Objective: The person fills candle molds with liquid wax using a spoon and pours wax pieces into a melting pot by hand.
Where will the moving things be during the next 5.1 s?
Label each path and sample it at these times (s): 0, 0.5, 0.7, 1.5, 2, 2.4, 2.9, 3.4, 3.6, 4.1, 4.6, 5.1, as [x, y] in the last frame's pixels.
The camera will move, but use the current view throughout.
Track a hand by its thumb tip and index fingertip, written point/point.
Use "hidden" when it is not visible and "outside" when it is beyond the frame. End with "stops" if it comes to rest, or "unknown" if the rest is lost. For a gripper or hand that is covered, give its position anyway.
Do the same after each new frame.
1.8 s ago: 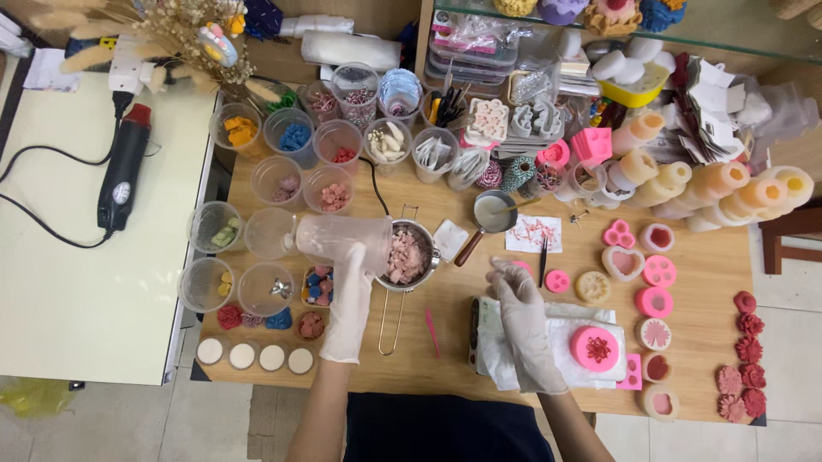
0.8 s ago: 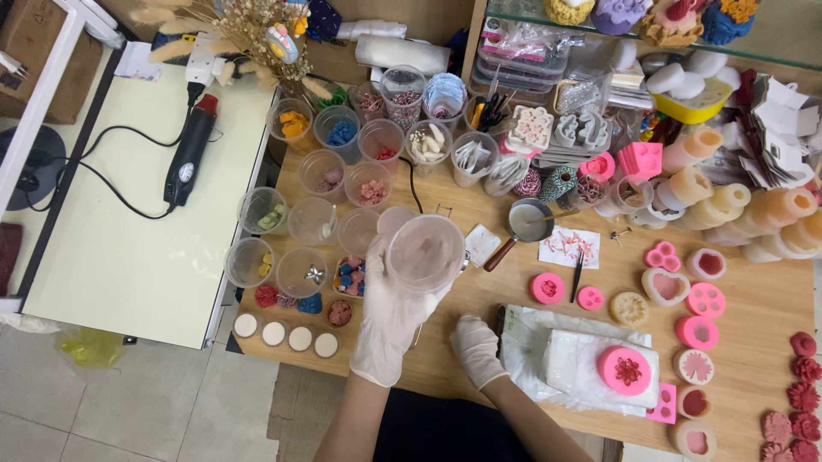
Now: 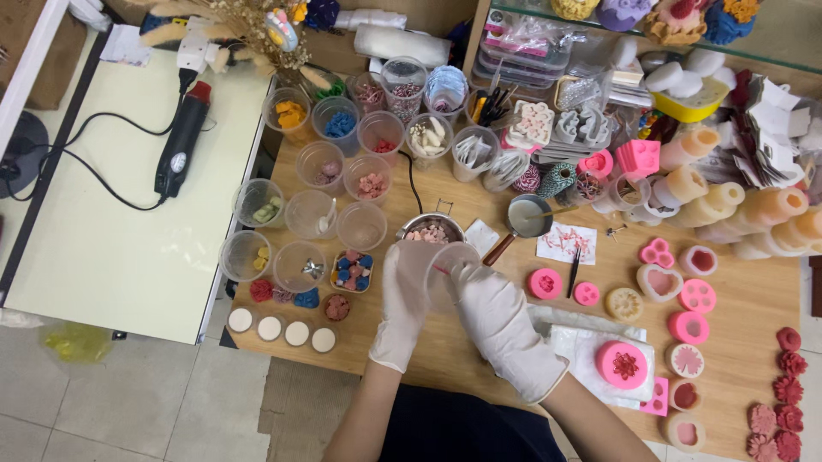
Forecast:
clear plastic cup with pink wax residue: [437, 273] [418, 277] [422, 271] [429, 249] [428, 248] [426, 246] [432, 238] [429, 249] [432, 237] [436, 230] [424, 225] [426, 225]
left hand: [393, 246]/[419, 234] [395, 258]/[424, 248] [399, 253]/[417, 240] [399, 234]/[422, 225] [393, 233]/[418, 227] [396, 229]/[422, 220] [402, 231]/[430, 218] [398, 234]/[427, 222] [396, 233]/[420, 222] [388, 217]/[411, 209] [400, 218]/[421, 206] [410, 221]/[431, 207]
right hand: [460, 280]/[465, 279] [423, 264]/[422, 262] [426, 261]/[425, 250] [435, 250]/[430, 230] [428, 250]/[425, 235] [428, 252]/[426, 240] [427, 247]/[429, 238] [426, 251]/[433, 245] [427, 249]/[432, 243] [435, 234]/[432, 225] [426, 234]/[432, 225] [434, 226]/[445, 221]

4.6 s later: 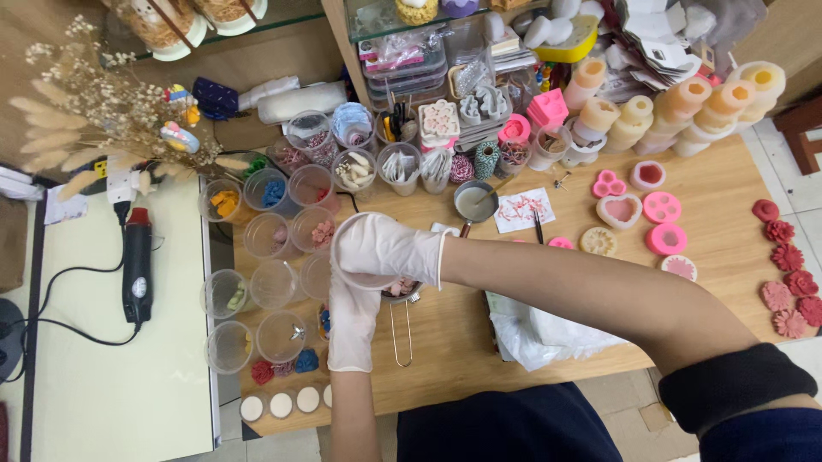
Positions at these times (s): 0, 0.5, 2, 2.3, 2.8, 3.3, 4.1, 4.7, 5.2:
clear plastic cup with pink wax residue: [362, 250] [362, 249] [383, 257] [383, 256] [321, 272] [303, 252] [217, 284] [224, 242] [241, 236]
thin pink plastic spatula: hidden hidden [402, 240] [398, 236] [417, 244] [412, 268] [404, 262] [122, 239] [160, 231]
left hand: [336, 253]/[354, 233] [344, 252]/[361, 232] [399, 270]/[346, 224] [399, 268]/[346, 225] [290, 269]/[305, 252] [263, 286]/[286, 266] [232, 303]/[146, 298] [212, 247]/[143, 230] [230, 288]/[158, 253]
right hand: [361, 257]/[364, 248] [360, 248]/[367, 241] [408, 255]/[407, 243] [410, 253]/[408, 240] [439, 254]/[437, 252] [428, 273]/[437, 264] [442, 268]/[439, 256] [181, 290]/[142, 213] [210, 268]/[204, 218]

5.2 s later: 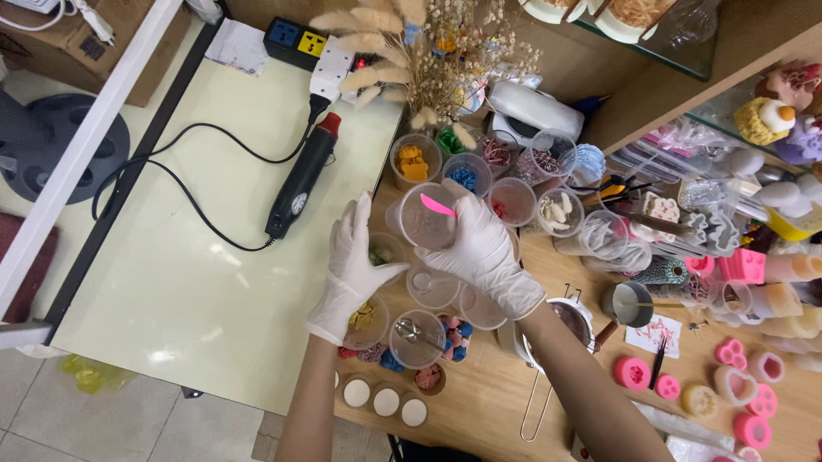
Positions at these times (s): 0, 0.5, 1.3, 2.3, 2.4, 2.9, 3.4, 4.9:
clear plastic cup with pink wax residue: [429, 216] [394, 198] stops
thin pink plastic spatula: [437, 205] [393, 179] hidden [648, 340] [631, 331] [622, 335] [627, 352] [627, 352]
black tweezers: [658, 363] [658, 363] [658, 363] [658, 363] [658, 363] [658, 363] [658, 363] [667, 348]
left hand: [405, 268]/[362, 194] [401, 269]/[358, 204] [411, 225]/[373, 181] [489, 329]/[466, 297] [508, 344]/[495, 311] [589, 386]/[582, 338] [662, 450]/[670, 407] outside/[614, 438]
right hand: [421, 250]/[452, 201] [385, 227]/[415, 174] [615, 373]/[644, 349] [626, 353]/[633, 362] [615, 360]/[621, 363] [609, 342]/[606, 352] [809, 413]/[778, 419] [654, 352]/[657, 358]

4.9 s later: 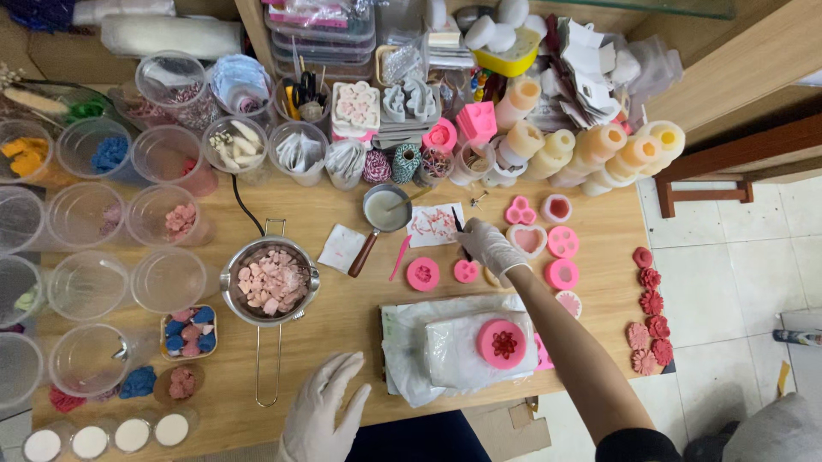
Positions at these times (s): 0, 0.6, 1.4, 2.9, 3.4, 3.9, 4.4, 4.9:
black tweezers: [460, 231] [451, 225] [463, 175] [436, 260] stops
small saucepan with wooden handle: [387, 209] [387, 209] [387, 209] [392, 221] stops
small metal spoon: [410, 200] [410, 200] [410, 200] [403, 216] [397, 217] [410, 228] [396, 217] [407, 218]
left hand: [366, 391]/[357, 356] [439, 269]/[430, 254] [440, 275]/[427, 251] [379, 256]/[383, 267] [381, 257]/[381, 271] [382, 255]/[382, 268] stops
right hand: [456, 239]/[465, 243] [458, 229]/[463, 227] [472, 184]/[477, 179] [411, 215]/[405, 218] [407, 218]/[403, 212] [418, 219]/[418, 224] [410, 204]/[402, 212] [425, 226]/[415, 219]

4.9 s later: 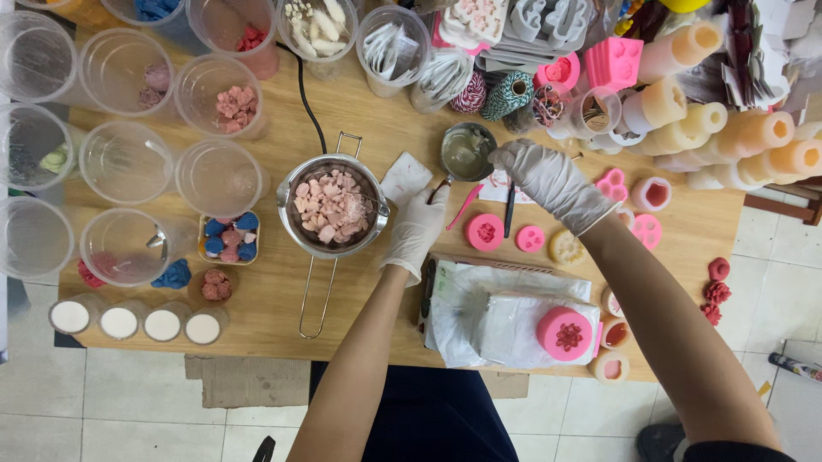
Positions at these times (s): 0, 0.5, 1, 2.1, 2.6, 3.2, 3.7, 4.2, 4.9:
small metal spoon: [484, 151] [478, 148] [477, 139] [479, 170] [489, 139] [471, 140] [463, 143] [474, 141] [475, 150]
right hand: [504, 168]/[494, 156] [499, 158]/[491, 153] [477, 137]/[477, 132] [504, 170]/[496, 168] [494, 133]/[496, 132] [470, 141]/[482, 146] [463, 144]/[456, 139] [475, 133]/[477, 133] [472, 154]/[478, 155]

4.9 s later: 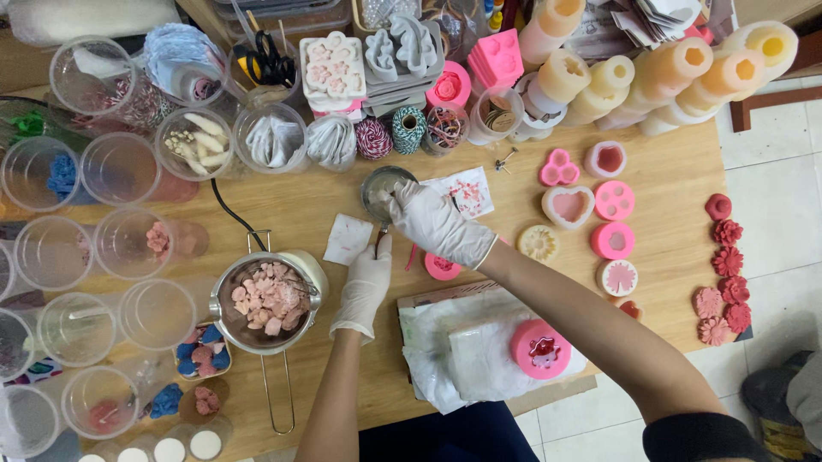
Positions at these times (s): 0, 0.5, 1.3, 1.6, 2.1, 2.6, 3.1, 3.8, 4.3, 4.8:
small saucepan with wooden handle: [387, 194] [387, 194] [389, 195] [387, 194] [391, 193] [392, 194] [394, 192] [393, 192] [381, 191] [411, 267]
small metal spoon: [387, 199] [388, 195] [385, 185] [379, 188] [379, 189] [382, 184] [406, 197] [397, 203] [384, 203] [441, 296]
left hand: [387, 239]/[383, 254] [388, 238]/[386, 254] [389, 237]/[388, 254] [389, 236]/[389, 255] [391, 235]/[390, 253] [390, 233]/[390, 253] [390, 233]/[391, 250] [390, 233]/[392, 250] [388, 234]/[392, 245] [403, 326]/[405, 328]
right hand: [391, 200]/[399, 198] [396, 194]/[402, 193] [394, 179]/[390, 184] [390, 175]/[394, 176] [381, 181]/[385, 180] [389, 178]/[400, 180] [423, 183]/[420, 182] [412, 192]/[410, 197] [401, 196]/[396, 196] [505, 304]/[483, 299]

